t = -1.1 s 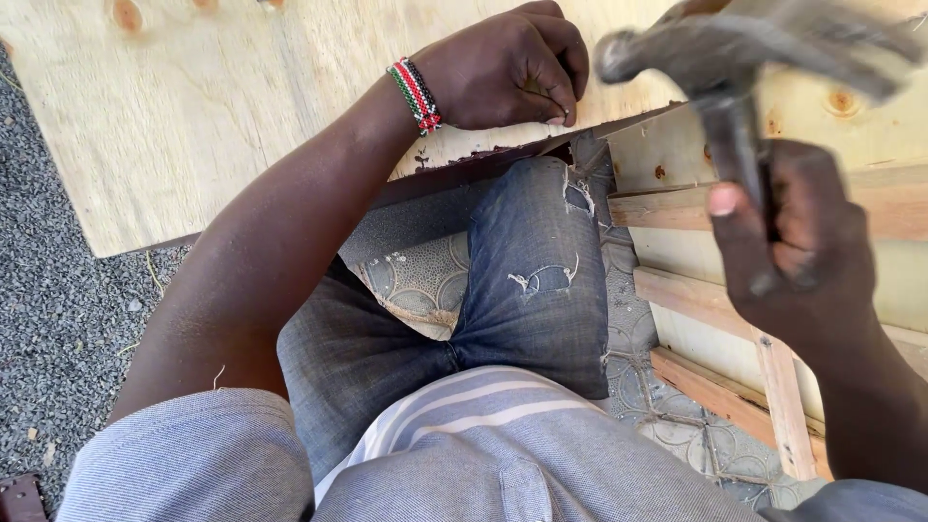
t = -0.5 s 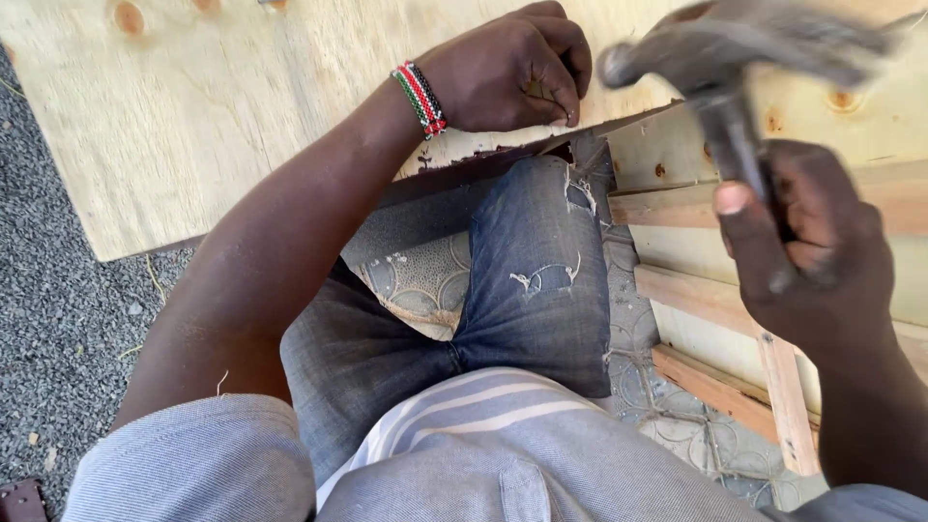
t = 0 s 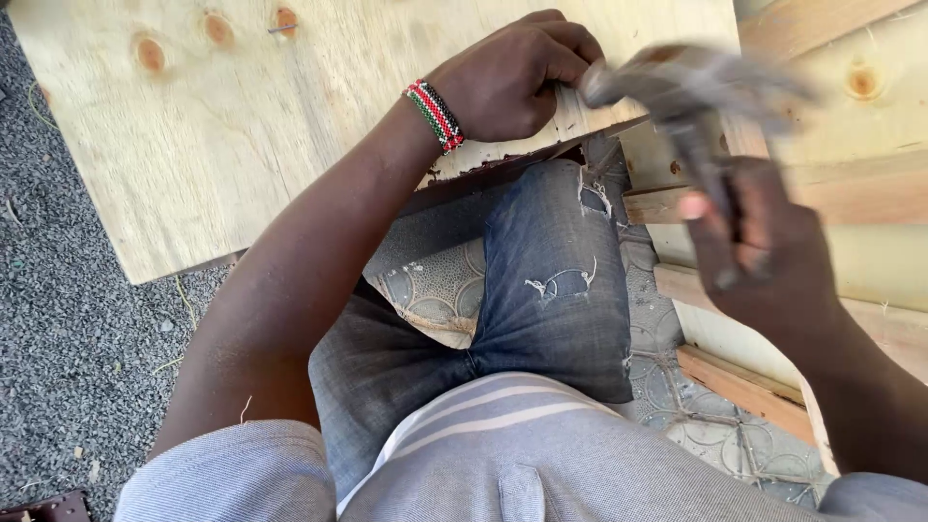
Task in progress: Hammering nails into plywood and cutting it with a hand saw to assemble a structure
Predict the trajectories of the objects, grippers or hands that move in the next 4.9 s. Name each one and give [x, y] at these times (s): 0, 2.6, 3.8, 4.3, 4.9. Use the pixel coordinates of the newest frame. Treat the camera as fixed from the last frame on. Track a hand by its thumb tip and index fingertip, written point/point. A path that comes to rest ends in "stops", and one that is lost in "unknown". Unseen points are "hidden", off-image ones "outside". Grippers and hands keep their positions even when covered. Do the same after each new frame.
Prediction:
steel claw hammer: [696, 142] [779, 206] [793, 78] [718, 89] [745, 65]
right hand: [695, 206]/[722, 194] [762, 238]/[739, 232] [788, 116]/[798, 29] [745, 144]/[732, 71] [735, 140]/[734, 63]

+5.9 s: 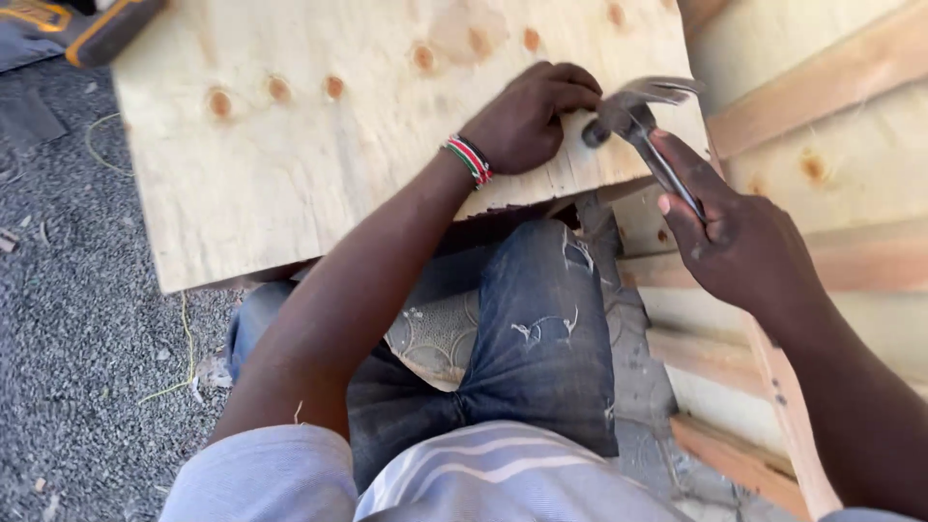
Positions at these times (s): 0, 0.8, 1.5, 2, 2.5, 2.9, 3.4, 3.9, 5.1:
steel claw hammer: [652, 152] [454, 86] [458, 86] [462, 52] outside outside outside outside outside
hand saw with orange and black handle: [94, 29] [94, 29] [94, 29] [94, 29] [94, 29] [94, 29] [94, 29] [94, 29] outside
left hand: [550, 123]/[604, 104] [336, 135]/[290, 65] [338, 133]/[291, 59] [337, 133]/[293, 59] [339, 113]/[289, 34] outside outside outside outside/[60, 14]
right hand: [665, 200]/[662, 129] [478, 108]/[485, 82] [478, 96]/[484, 77] [473, 56]/[473, 49] outside outside outside outside outside

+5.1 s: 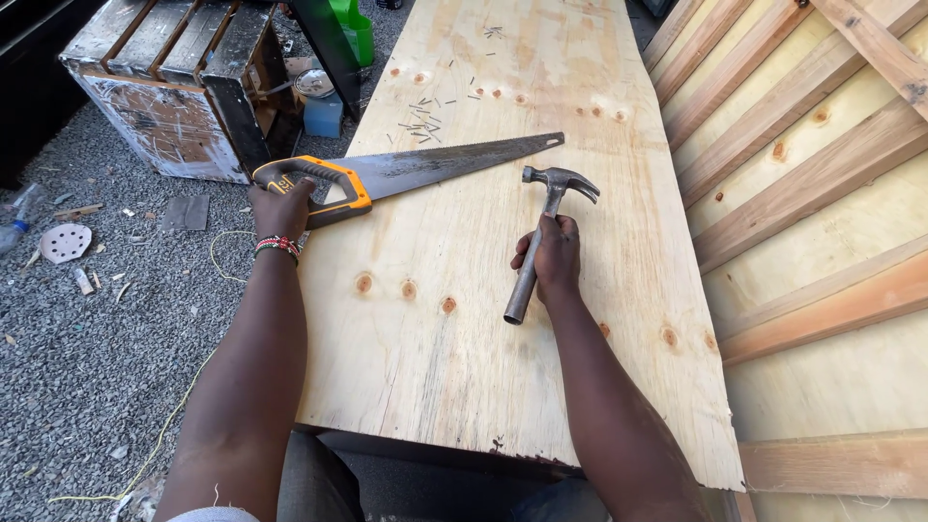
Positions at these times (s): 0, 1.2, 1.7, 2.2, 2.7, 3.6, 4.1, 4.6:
steel claw hammer: [545, 222] [542, 220] [556, 215] [565, 244] stops
hand saw with orange and black handle: [399, 171] [363, 114] [352, 130] outside hidden hidden hidden hidden
left hand: [310, 181]/[282, 187] [258, 157]/[289, 171] [173, 196]/[201, 221] outside unknown
right hand: [543, 216]/[539, 221] [543, 218]/[540, 223] [534, 233]/[542, 240] outside unknown

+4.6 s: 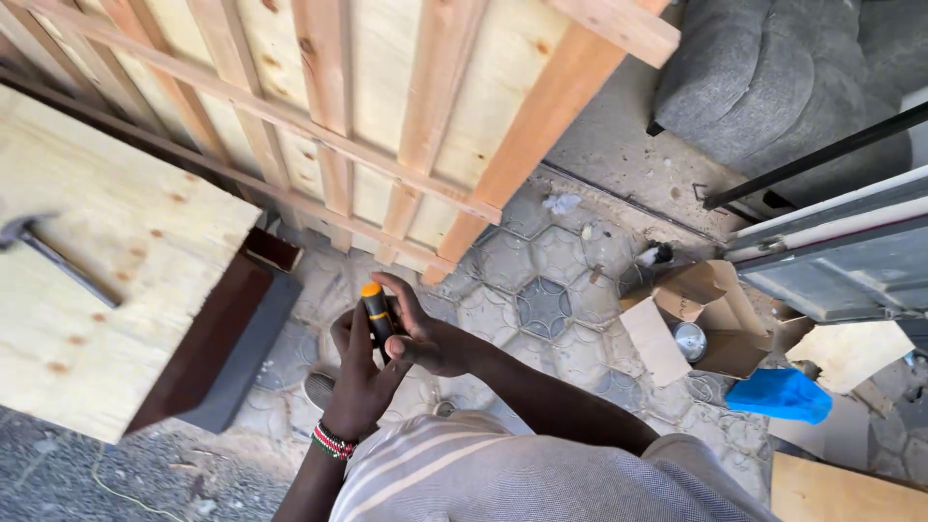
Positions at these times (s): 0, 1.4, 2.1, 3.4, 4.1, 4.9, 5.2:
hand saw with orange and black handle: [378, 312] [272, 240] [250, 235] [256, 246] [248, 240] [240, 232] [237, 230]
left hand: [414, 352]/[379, 297] [224, 251]/[162, 270] stops
right hand: [391, 344]/[375, 274] [286, 263]/[277, 238] [264, 261]/[257, 236] [271, 268]/[267, 249] [263, 264]/[260, 243] [254, 256]/[249, 233] [245, 251]/[243, 230]

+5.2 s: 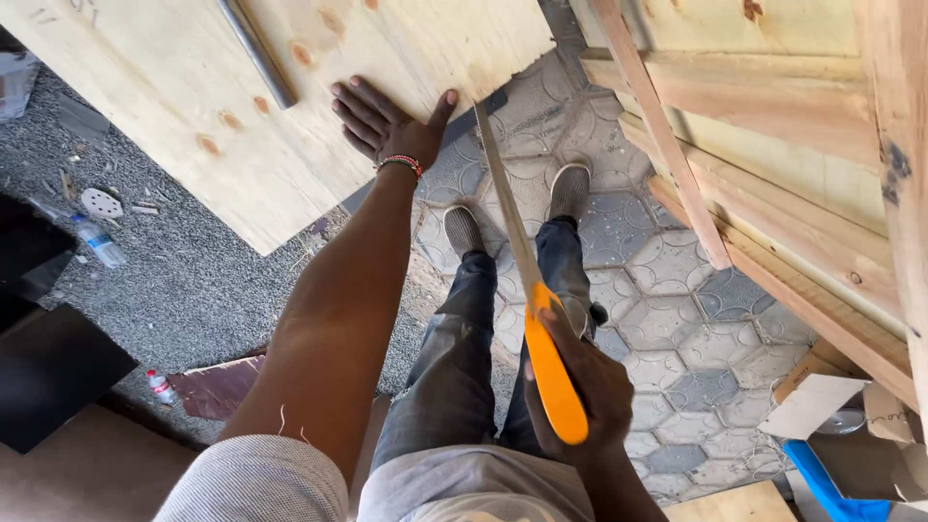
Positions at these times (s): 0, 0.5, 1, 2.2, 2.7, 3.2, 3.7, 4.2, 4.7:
hand saw with orange and black handle: [528, 273] [498, 248] [515, 225] [477, 169] [460, 140] [464, 200] [466, 226] [427, 140] [430, 215]
right hand: [525, 355]/[544, 310] [496, 338]/[513, 285] [508, 316]/[531, 268] [463, 225]/[482, 168] [429, 195]/[457, 128] [432, 262]/[458, 181] [441, 295]/[471, 216] [409, 194]/[425, 118] [405, 296]/[427, 216]

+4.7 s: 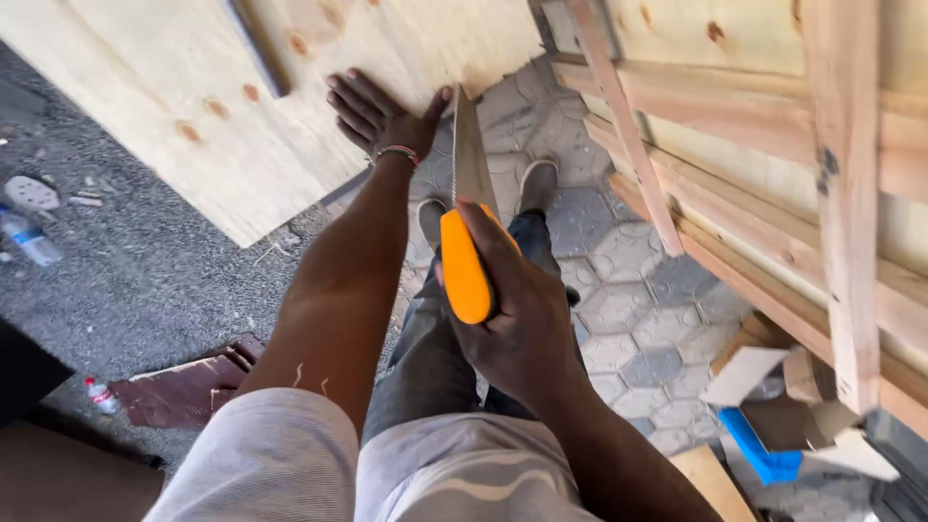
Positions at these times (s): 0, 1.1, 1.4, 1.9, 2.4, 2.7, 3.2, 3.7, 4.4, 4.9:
hand saw with orange and black handle: [468, 206] [507, 290] [477, 183] [470, 180] [456, 185] [472, 191] [464, 159] [455, 106] [459, 133] [464, 134]
right hand: [443, 278]/[467, 206] [519, 378]/[538, 348] [480, 240]/[492, 194] [472, 221]/[482, 168] [459, 225]/[469, 173] [470, 232]/[485, 178] [469, 202]/[477, 148] [452, 144]/[457, 89] [463, 166]/[468, 115] [459, 167]/[465, 117]

